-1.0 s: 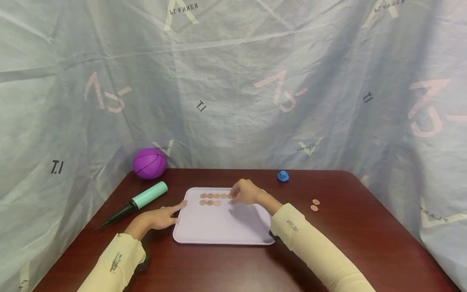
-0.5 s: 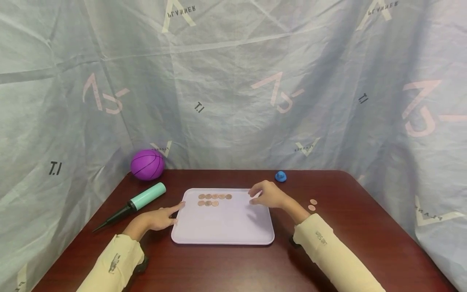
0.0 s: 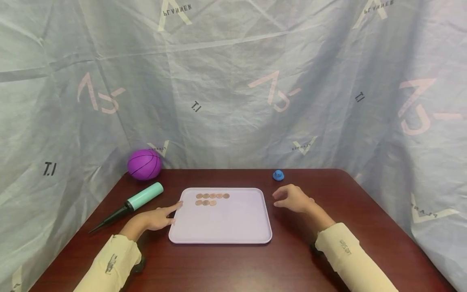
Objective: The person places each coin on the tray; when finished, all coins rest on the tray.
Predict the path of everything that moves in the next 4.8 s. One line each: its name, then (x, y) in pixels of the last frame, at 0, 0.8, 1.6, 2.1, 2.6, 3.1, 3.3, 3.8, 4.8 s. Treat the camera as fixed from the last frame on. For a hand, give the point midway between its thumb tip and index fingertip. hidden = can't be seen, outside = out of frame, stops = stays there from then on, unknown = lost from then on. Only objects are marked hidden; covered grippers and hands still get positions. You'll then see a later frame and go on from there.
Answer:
copper coin: hidden hidden (309, 206) (309, 205) (304, 208) (280, 202) (270, 197) (247, 195) (221, 203)
right hand: (276, 200) (307, 203) (310, 206) (311, 207) (305, 210) (283, 205) (272, 200) (248, 197) (224, 203)

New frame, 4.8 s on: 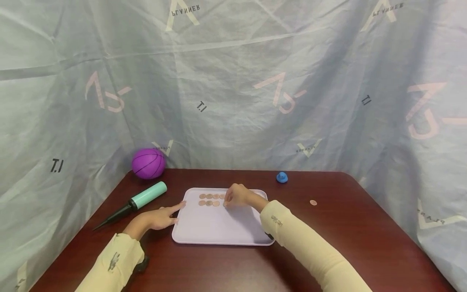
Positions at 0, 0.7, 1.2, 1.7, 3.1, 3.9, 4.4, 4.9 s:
copper coin: (313, 203) (313, 203) hidden hidden (297, 200) (254, 198) (235, 200) (231, 203)
right hand: (228, 204) (242, 195) (289, 196) (312, 200) (299, 201) (253, 199) (238, 202) (234, 203)

